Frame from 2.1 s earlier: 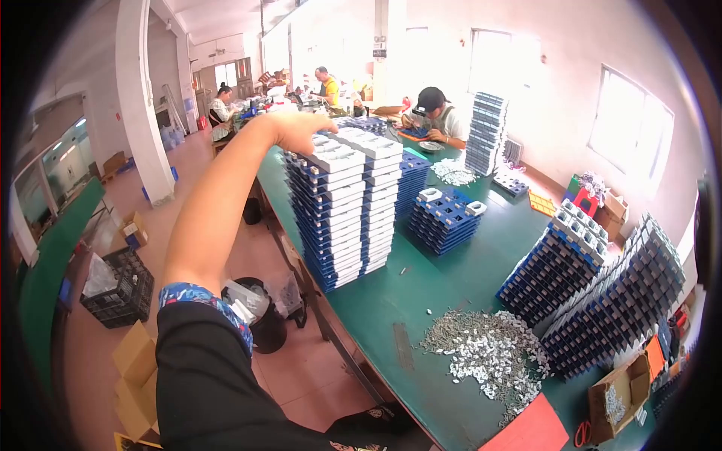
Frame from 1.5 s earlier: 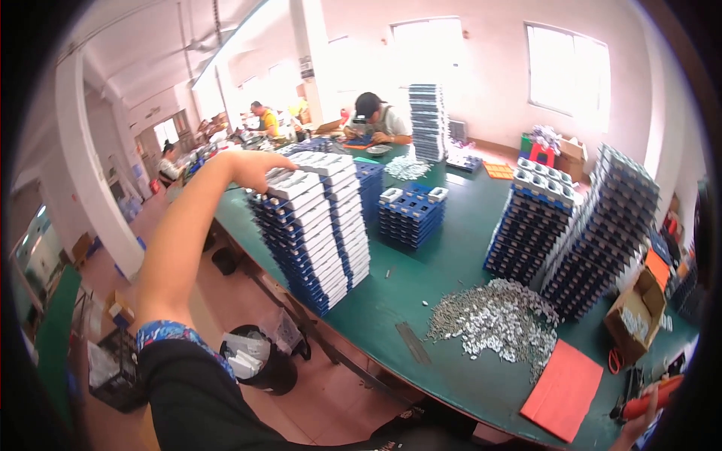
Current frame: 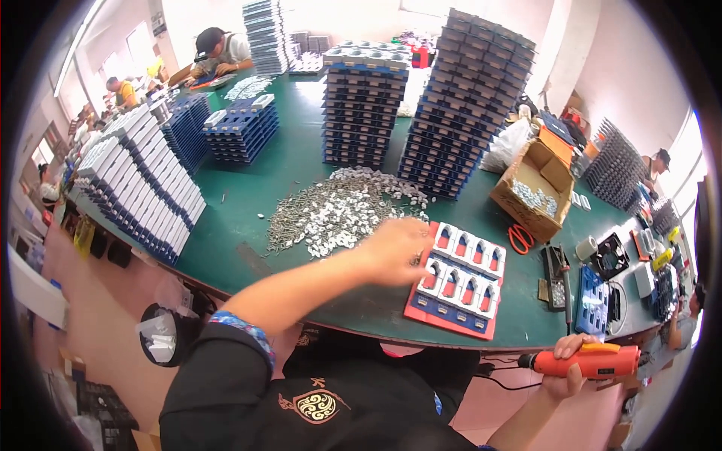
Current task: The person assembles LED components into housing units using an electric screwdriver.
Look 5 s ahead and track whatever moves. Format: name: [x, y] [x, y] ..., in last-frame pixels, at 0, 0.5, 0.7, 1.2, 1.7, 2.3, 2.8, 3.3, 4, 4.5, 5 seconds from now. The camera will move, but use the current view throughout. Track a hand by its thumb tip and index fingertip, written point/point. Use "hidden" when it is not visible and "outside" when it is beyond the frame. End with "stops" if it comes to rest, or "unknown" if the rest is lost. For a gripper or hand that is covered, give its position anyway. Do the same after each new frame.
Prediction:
red electric screwdriver: [584, 362] [571, 341] [568, 348] [559, 358] [560, 368] stops
left hand: [419, 272]/[426, 240] [387, 226]/[381, 193] [390, 254]/[399, 219] [382, 291]/[398, 249] [363, 244]/[377, 214] [385, 271]/[388, 269] [367, 275]/[371, 271] [342, 270]/[341, 264] [382, 284]/[385, 280] [382, 290]/[386, 287] [383, 290]/[386, 285]
right hand: [574, 369]/[587, 334] [562, 350]/[573, 311] [556, 360]/[568, 321] [549, 373]/[561, 335] [545, 385]/[560, 345] [545, 385]/[558, 346] [545, 383]/[557, 345] [545, 380]/[557, 342] [544, 385]/[557, 344] stops

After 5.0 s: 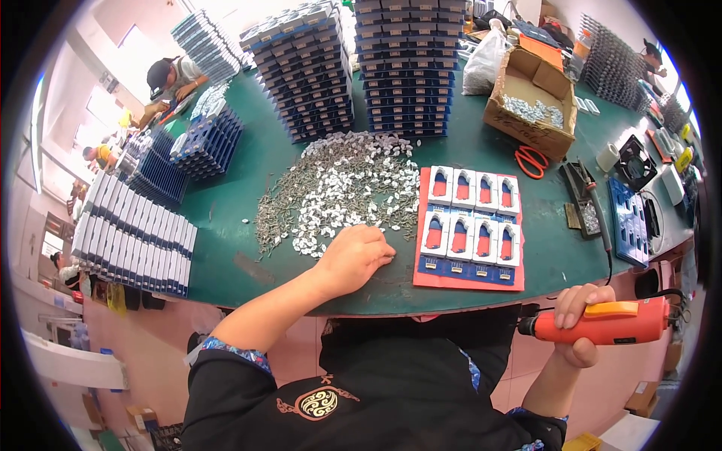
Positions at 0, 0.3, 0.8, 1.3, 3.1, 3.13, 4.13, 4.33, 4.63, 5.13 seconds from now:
red electric screwdriver: [598, 322] [599, 320] [597, 308] [578, 281] [484, 195] [482, 195] [459, 173] [456, 167] [452, 179] [536, 217]
left hand: [387, 260]/[389, 254] [411, 247]/[412, 241] [425, 253]/[428, 247] [428, 258]/[430, 251] [431, 257]/[428, 250] [430, 257]/[428, 250] [431, 258]/[430, 250] [430, 259]/[431, 249] [430, 258]/[433, 248] [355, 236]/[355, 230]
right hand: [578, 352]/[593, 294] [578, 350]/[593, 293] [572, 342]/[589, 278] [546, 332]/[563, 246] [453, 250]/[443, 172] [453, 249]/[444, 172] [420, 246]/[411, 181] [417, 246]/[411, 183] [423, 258]/[407, 195] [525, 274]/[517, 194]

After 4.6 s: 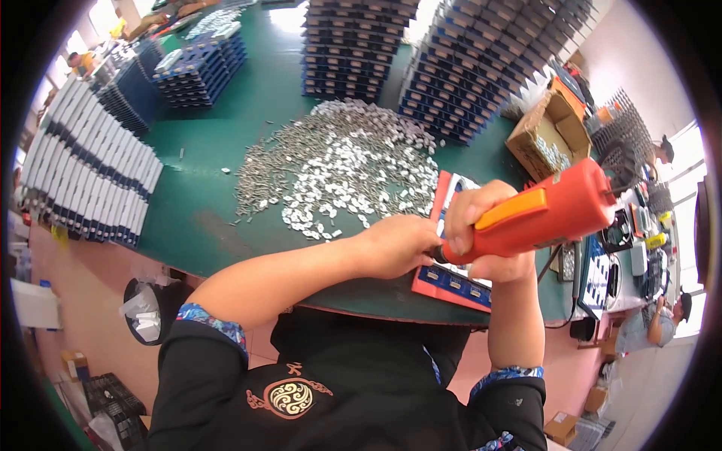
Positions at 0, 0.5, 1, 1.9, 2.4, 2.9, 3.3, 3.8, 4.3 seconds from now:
red electric screwdriver: [528, 219] [576, 276] [575, 298] [577, 308] [580, 317] [579, 315] [586, 320] [591, 323] [584, 293]
left hand: [430, 264]/[435, 255] [357, 221]/[358, 214] [359, 241]/[356, 235] [330, 228]/[326, 222] [338, 223]/[337, 220] [355, 245]/[358, 242] [399, 251]/[401, 246] [444, 267]/[449, 264] [449, 273]/[452, 264]
right hand: [473, 283]/[474, 214] [553, 318]/[568, 251] [549, 332]/[565, 274] [550, 340]/[567, 283] [554, 345]/[573, 289] [553, 344]/[571, 289] [560, 350]/[580, 296] [567, 352]/[588, 299] [542, 332]/[567, 265]

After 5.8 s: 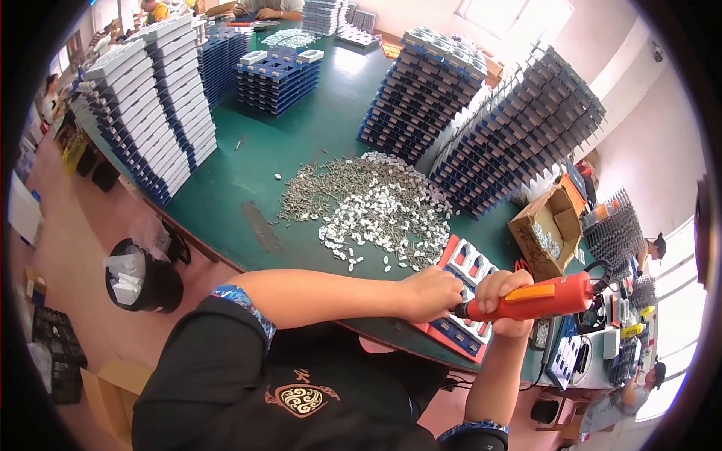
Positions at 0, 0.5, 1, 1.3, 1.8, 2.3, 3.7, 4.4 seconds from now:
red electric screwdriver: [528, 300] [526, 412] [479, 432] [490, 438] [495, 430] [504, 430] [526, 435] [551, 421]
left hand: [447, 316]/[447, 309] [377, 271]/[380, 265] [405, 290]/[408, 286] [413, 291]/[412, 288] [403, 279]/[405, 275] [407, 282]/[403, 278] [377, 258]/[378, 254] [379, 260]/[381, 257]
right hand: [495, 334]/[506, 289] [538, 450]/[555, 443] unknown

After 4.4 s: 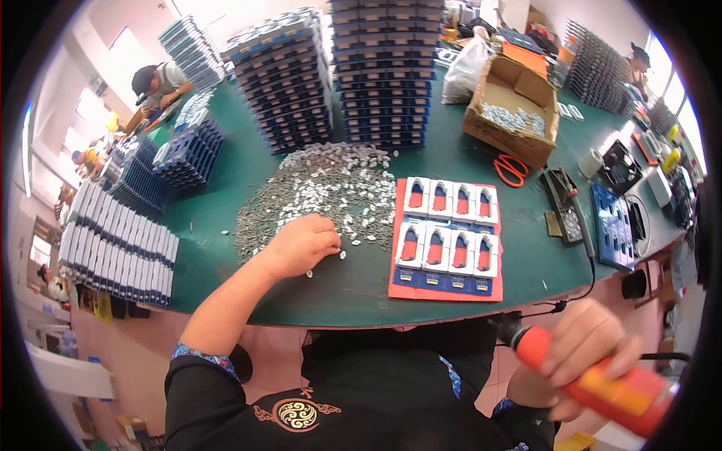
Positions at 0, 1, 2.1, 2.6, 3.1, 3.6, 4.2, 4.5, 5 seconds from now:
red electric screwdriver: [587, 375] [589, 281] [522, 224] [511, 238] [541, 242] [564, 279] [567, 287] [565, 286] [568, 295]
left hand: [338, 250]/[338, 246] [454, 276]/[454, 267] [458, 278]/[455, 269] [461, 273]/[461, 263] [429, 253]/[426, 247] [370, 249]/[366, 245] [376, 246]/[379, 243] [377, 248]/[376, 245] [375, 265]/[373, 263]
right hand: [557, 421]/[620, 372] [573, 324]/[589, 239] [475, 274]/[476, 226] [476, 296]/[466, 232] [528, 298]/[513, 232] [550, 323]/[552, 260] [553, 329]/[555, 271] [554, 330]/[555, 273] [555, 338]/[558, 278]

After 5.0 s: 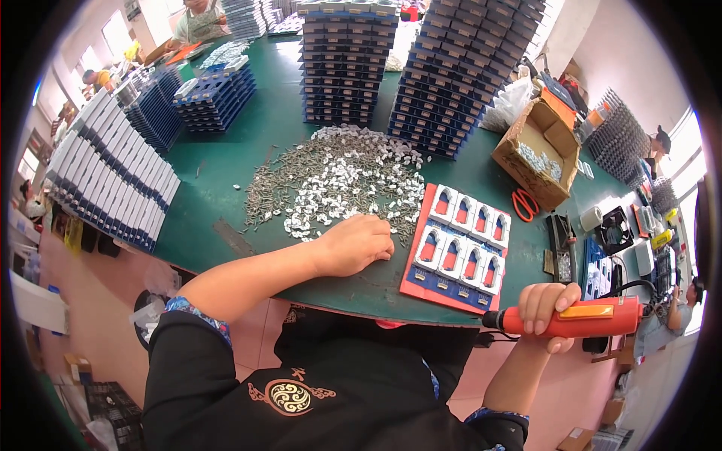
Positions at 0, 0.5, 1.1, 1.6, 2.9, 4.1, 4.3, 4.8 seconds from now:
red electric screwdriver: [567, 319] [571, 325] [579, 330] [591, 340] [576, 275] [582, 315] [582, 318] [577, 326]
left hand: [387, 258]/[384, 255] [384, 255]/[382, 252] [379, 259]/[379, 253] [478, 284]/[479, 281] [477, 292]/[481, 283] [396, 236]/[393, 230] [392, 236]/[388, 231] [380, 239]/[381, 232]
right hand: [550, 354]/[562, 303] [550, 361]/[565, 312] [551, 369]/[567, 319] [562, 374]/[585, 326] [526, 301]/[547, 255] [563, 344]/[586, 293] [560, 345]/[583, 296] [554, 356]/[578, 305]

